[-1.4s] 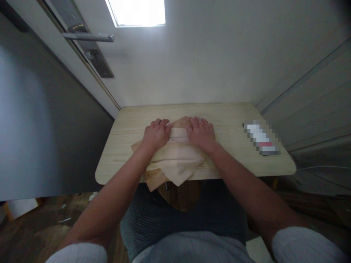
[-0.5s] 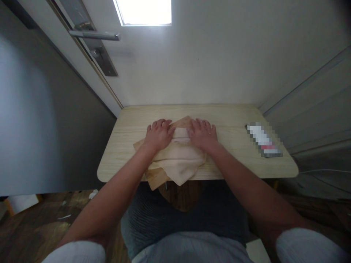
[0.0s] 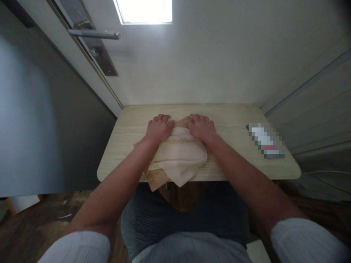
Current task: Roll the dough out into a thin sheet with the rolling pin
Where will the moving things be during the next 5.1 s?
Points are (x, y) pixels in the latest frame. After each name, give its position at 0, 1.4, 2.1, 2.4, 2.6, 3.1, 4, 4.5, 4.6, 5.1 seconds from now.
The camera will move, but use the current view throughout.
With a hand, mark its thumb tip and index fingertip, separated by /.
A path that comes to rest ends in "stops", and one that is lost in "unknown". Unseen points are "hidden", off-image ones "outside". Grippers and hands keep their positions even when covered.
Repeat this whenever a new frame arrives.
wooden rolling pin: (181, 131) (181, 136) (183, 157) (182, 155) (181, 152) (181, 139) (181, 144) (180, 133) (179, 132) (180, 141)
left hand: (173, 122)/(170, 118) (174, 126)/(171, 119) (171, 154)/(170, 142) (173, 148)/(171, 136) (172, 142)/(171, 131) (172, 127)/(169, 119) (172, 131)/(169, 122) (171, 122)/(168, 115) (171, 121)/(168, 115) (173, 129)/(170, 122)
right hand: (189, 123)/(191, 116) (189, 127)/(192, 118) (195, 158)/(197, 144) (194, 154)/(195, 140) (192, 148)/(193, 134) (189, 133)/(192, 123) (189, 136)/(192, 127) (186, 125)/(189, 118) (186, 124)/(189, 116) (188, 133)/(191, 124)

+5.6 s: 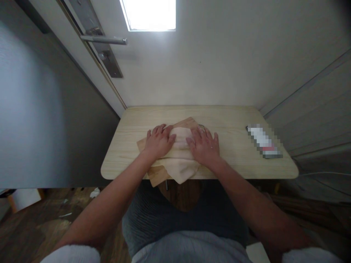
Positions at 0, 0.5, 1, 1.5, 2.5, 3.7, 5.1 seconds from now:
wooden rolling pin: (181, 145) (179, 132) (179, 134) (181, 143) (182, 133) (184, 131) (186, 132)
left hand: (174, 135)/(172, 127) (172, 119)/(169, 115) (173, 123)/(171, 120) (177, 134)/(176, 125) (181, 126)/(178, 121) (183, 124)/(180, 117) (185, 124)/(181, 115)
right hand: (189, 139)/(192, 130) (185, 125)/(188, 117) (186, 126)/(190, 118) (187, 135)/(191, 127) (185, 125)/(190, 117) (186, 125)/(190, 117) (188, 126)/(193, 117)

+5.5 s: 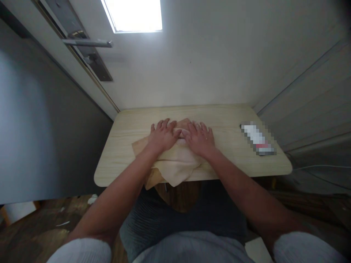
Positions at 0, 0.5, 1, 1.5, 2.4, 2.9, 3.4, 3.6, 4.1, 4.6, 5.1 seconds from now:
wooden rolling pin: (182, 139) (182, 144) (179, 132) (182, 139) (188, 142) (184, 156) (186, 148) (185, 145) (187, 148) (186, 151) (188, 141)
sheet of pale dough: (176, 156) (176, 156) (176, 155) (170, 157) (169, 153) (174, 152) stops
left hand: (180, 130)/(176, 122) (180, 136)/(176, 127) (178, 125)/(173, 126) (180, 130)/(182, 129) (181, 174)/(187, 167) (174, 158)/(175, 151) (182, 134)/(179, 124) (183, 129)/(180, 121) (182, 132)/(179, 124) (182, 138)/(179, 128) (184, 124)/(181, 118)
right hand: (184, 133)/(189, 123) (185, 139)/(189, 130) (181, 127)/(185, 118) (181, 142)/(185, 130) (197, 152)/(197, 146) (194, 163)/(191, 157) (193, 146)/(196, 135) (194, 139)/(198, 129) (194, 144)/(197, 134) (192, 153)/(196, 140) (195, 133)/(200, 123)

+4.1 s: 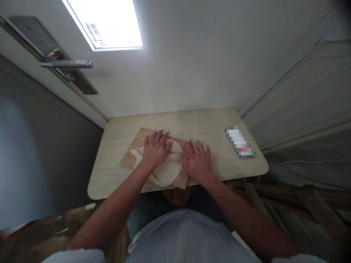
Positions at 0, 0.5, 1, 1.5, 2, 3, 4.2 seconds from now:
wooden rolling pin: (175, 156) (175, 159) (177, 149) (177, 159) (176, 153) (177, 160) (177, 166)
left hand: (170, 142)/(168, 133) (170, 148)/(167, 137) (173, 133)/(170, 126) (172, 147)/(169, 137) (173, 138)/(170, 130) (172, 150)/(169, 139) (172, 162)/(170, 147)
right hand: (182, 153)/(185, 143) (180, 162)/(184, 149) (183, 141)/(188, 131) (183, 159)/(185, 147) (181, 148)/(186, 137) (180, 163)/(185, 149) (178, 183)/(182, 163)

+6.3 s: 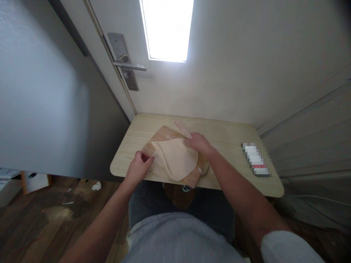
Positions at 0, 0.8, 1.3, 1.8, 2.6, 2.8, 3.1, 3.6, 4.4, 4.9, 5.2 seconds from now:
wooden rolling pin: (189, 137) (178, 134) (177, 136) (179, 136) (181, 139) (183, 141) (187, 139) (195, 145) (210, 143) (238, 147) (223, 156)
sheet of pale dough: (175, 157) (174, 158) (173, 159) (174, 160) (176, 160) (176, 161) (176, 161) (176, 165) (179, 166) (185, 165) (177, 167)
left hand: (153, 157)/(146, 158) (156, 161)/(154, 161) (155, 152)/(157, 152) (159, 154)/(157, 156) (160, 152)/(158, 156) (158, 152)/(156, 153) (158, 152)/(155, 152) (159, 156)/(156, 157) (166, 153)/(162, 155) (160, 153)/(155, 153) (158, 139)/(154, 137)
right hand: (185, 141)/(188, 140) (177, 141)/(177, 137) (178, 144)/(181, 141) (179, 142)/(177, 137) (181, 145)/(181, 143) (184, 148)/(182, 145) (186, 147)/(187, 147) (193, 153)/(199, 155) (200, 151)/(204, 152) (218, 156)/(220, 154) (206, 159)/(207, 158)

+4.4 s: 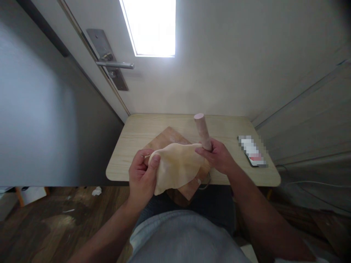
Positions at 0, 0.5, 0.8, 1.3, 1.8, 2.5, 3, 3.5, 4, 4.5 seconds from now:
wooden rolling pin: (205, 140) (232, 142) (218, 152) (211, 162) (195, 141) (220, 119) (207, 162) (202, 147) stops
sheet of pale dough: (175, 167) (181, 166) (173, 168) (173, 164) (174, 161) (182, 143) (179, 146) stops
left hand: (159, 155)/(156, 157) (152, 156)/(148, 156) (151, 141)/(147, 139) (157, 140)/(156, 140) (161, 145)/(156, 143) (167, 123)/(168, 126) (157, 158)/(161, 156) (169, 150)/(167, 145) (169, 158)/(168, 149) (166, 138)/(164, 143)
right hand: (196, 149)/(200, 149) (213, 153)/(215, 151) (202, 157)/(203, 156) (203, 162)/(204, 163) (192, 147)/(194, 143) (204, 125)/(214, 130) (206, 165)/(204, 161) (198, 153)/(199, 152) (199, 154)/(199, 149) (197, 151)/(198, 148)

